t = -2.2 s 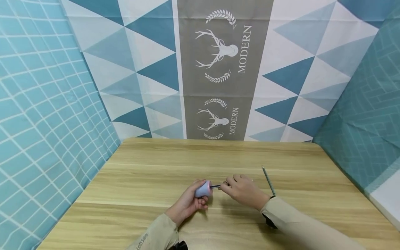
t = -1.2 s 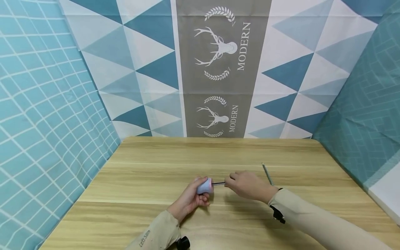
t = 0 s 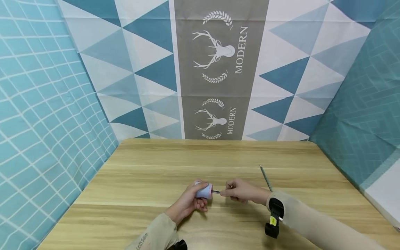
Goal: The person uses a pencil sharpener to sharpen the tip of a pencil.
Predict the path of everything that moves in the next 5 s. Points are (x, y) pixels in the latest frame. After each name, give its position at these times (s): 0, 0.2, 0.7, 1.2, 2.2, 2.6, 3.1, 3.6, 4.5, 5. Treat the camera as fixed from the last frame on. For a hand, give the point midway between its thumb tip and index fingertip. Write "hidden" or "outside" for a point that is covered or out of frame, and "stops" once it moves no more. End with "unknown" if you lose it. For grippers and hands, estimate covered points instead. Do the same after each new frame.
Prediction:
black striped pencil: (225, 193) (225, 189) (222, 186) (225, 191) (224, 189) (224, 187) (222, 184) (223, 188) (221, 184) (224, 191)
right hand: (222, 198) (223, 191) (219, 191) (221, 195) (221, 193) (222, 194) (218, 187) (221, 189) (220, 186) (223, 193)

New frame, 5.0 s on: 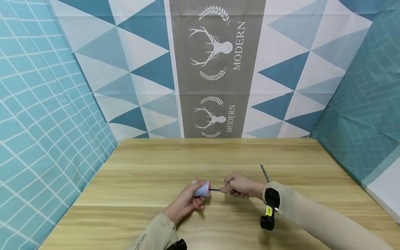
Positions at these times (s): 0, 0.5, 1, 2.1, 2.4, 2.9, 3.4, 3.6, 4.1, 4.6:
black striped pencil: (223, 190) (224, 188) (222, 185) (224, 182) (224, 184) stops

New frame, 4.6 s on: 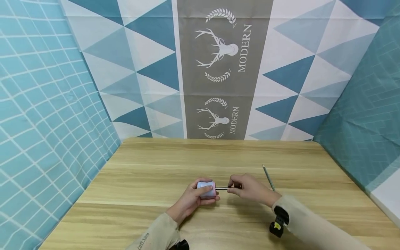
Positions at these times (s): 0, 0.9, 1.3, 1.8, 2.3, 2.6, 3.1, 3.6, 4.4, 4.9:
right hand: (225, 194) (226, 192) (225, 195) (223, 190) (228, 192) (223, 192) (225, 187) (228, 193) (221, 186) (221, 194)

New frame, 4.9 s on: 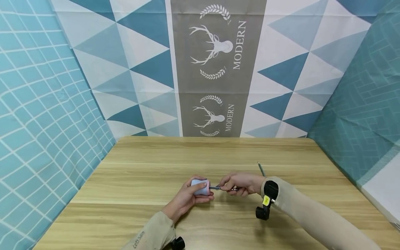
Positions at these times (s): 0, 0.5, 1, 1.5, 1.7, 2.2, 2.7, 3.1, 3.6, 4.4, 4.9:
black striped pencil: (223, 189) (222, 182) (224, 189) (223, 184) (223, 186) (226, 189) (227, 190) (236, 187) (242, 176) (278, 171) (277, 177)
right hand: (217, 191) (218, 183) (219, 194) (217, 190) (217, 191) (222, 193) (222, 194) (232, 191) (235, 175) (273, 167) (272, 175)

